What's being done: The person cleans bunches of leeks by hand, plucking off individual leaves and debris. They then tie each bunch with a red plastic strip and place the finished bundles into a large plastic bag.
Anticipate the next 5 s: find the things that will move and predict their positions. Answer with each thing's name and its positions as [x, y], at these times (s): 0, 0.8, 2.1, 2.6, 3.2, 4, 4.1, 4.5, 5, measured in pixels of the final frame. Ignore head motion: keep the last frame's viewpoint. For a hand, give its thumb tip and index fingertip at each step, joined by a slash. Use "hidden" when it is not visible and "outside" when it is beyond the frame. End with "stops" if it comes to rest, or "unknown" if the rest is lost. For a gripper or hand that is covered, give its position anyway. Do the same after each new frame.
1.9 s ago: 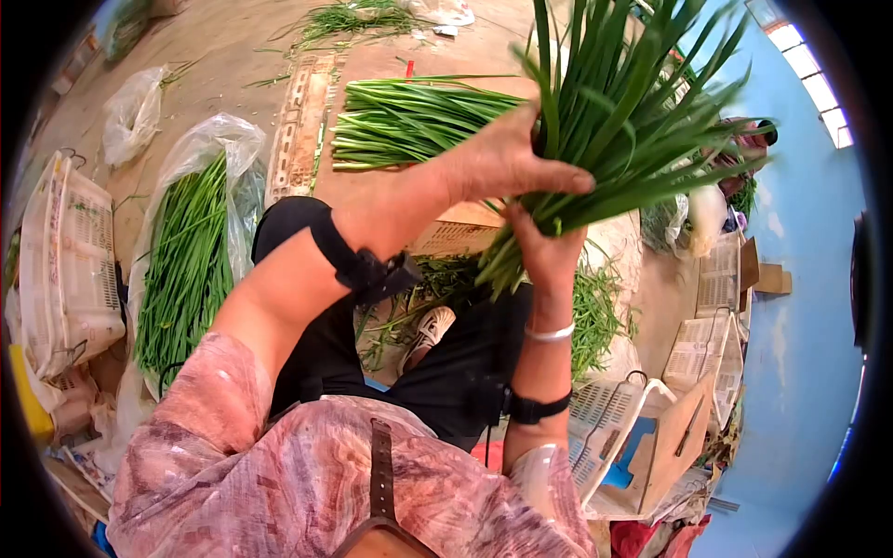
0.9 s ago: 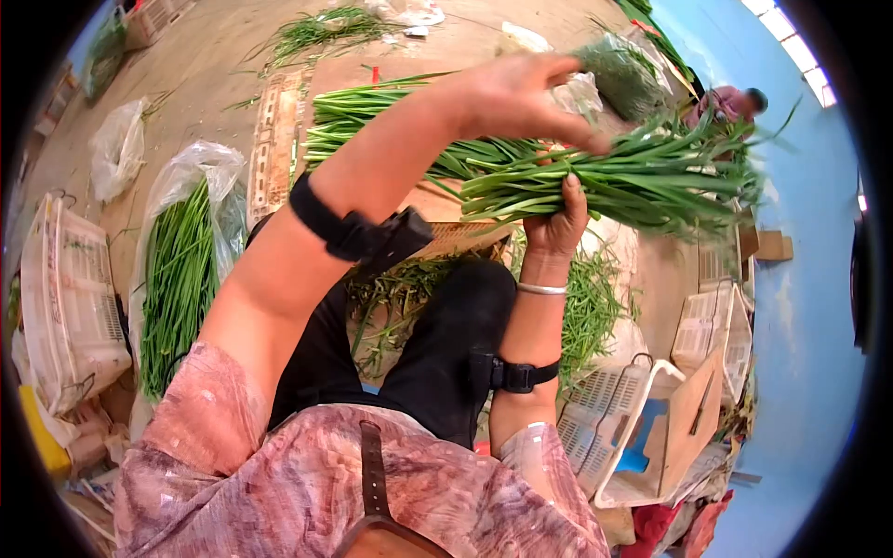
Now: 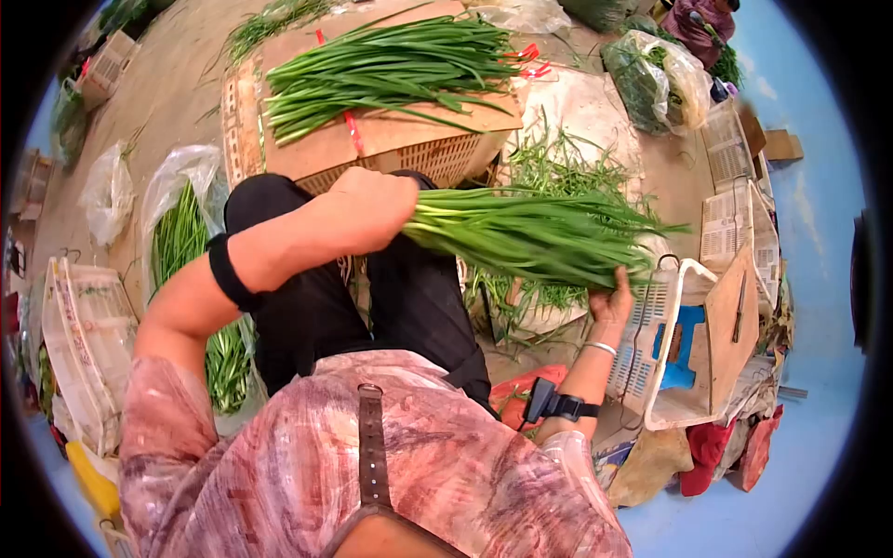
bunch of green leeks: [523, 233] [467, 236] [388, 68] [381, 69] [385, 60] stops
left hand: [383, 219]/[394, 196] [326, 238]/[331, 218] [315, 101]/[307, 46] [313, 94]/[312, 44] [313, 102]/[316, 55] [200, 235]/[189, 221] [195, 222]/[190, 216] [205, 207]/[184, 194] [216, 195]/[206, 190]
right hand: [614, 266]/[604, 258] [390, 255]/[374, 187] [341, 67]/[325, 49] [330, 76]/[314, 51] [327, 98]/[306, 46] [323, 108]/[282, 52] [313, 100]/[281, 48] [313, 103]/[297, 56] [324, 95]/[314, 52]

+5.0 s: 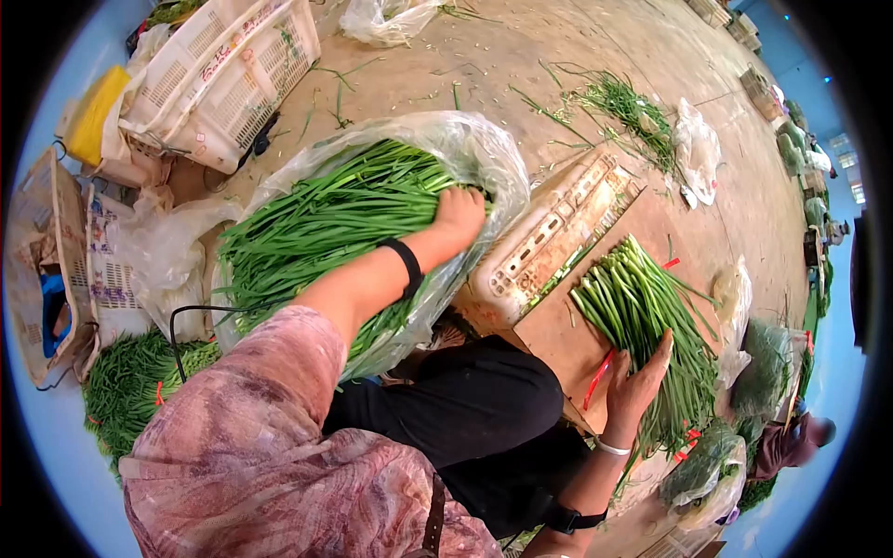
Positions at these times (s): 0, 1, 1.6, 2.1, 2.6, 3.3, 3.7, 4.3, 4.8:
bunch of green leeks: [370, 223] [388, 221] [383, 251] [374, 281] [394, 442] [486, 491] [532, 485] [529, 494] [530, 495]
left hand: [469, 204]/[469, 186] [449, 163]/[459, 160] [441, 210]/[446, 189] [452, 324]/[450, 229] [485, 321]/[465, 392] [439, 512]/[445, 512] [490, 514]/[493, 509] [492, 506]/[499, 496] [484, 502]/[490, 493]
right hand: [628, 349]/[671, 327] [594, 327]/[616, 298] [419, 212]/[478, 183] [472, 258]/[490, 245] [535, 466]/[549, 404] [620, 502]/[633, 482] [606, 520]/[611, 506] [566, 542]/[573, 535] [585, 554]/[592, 554]

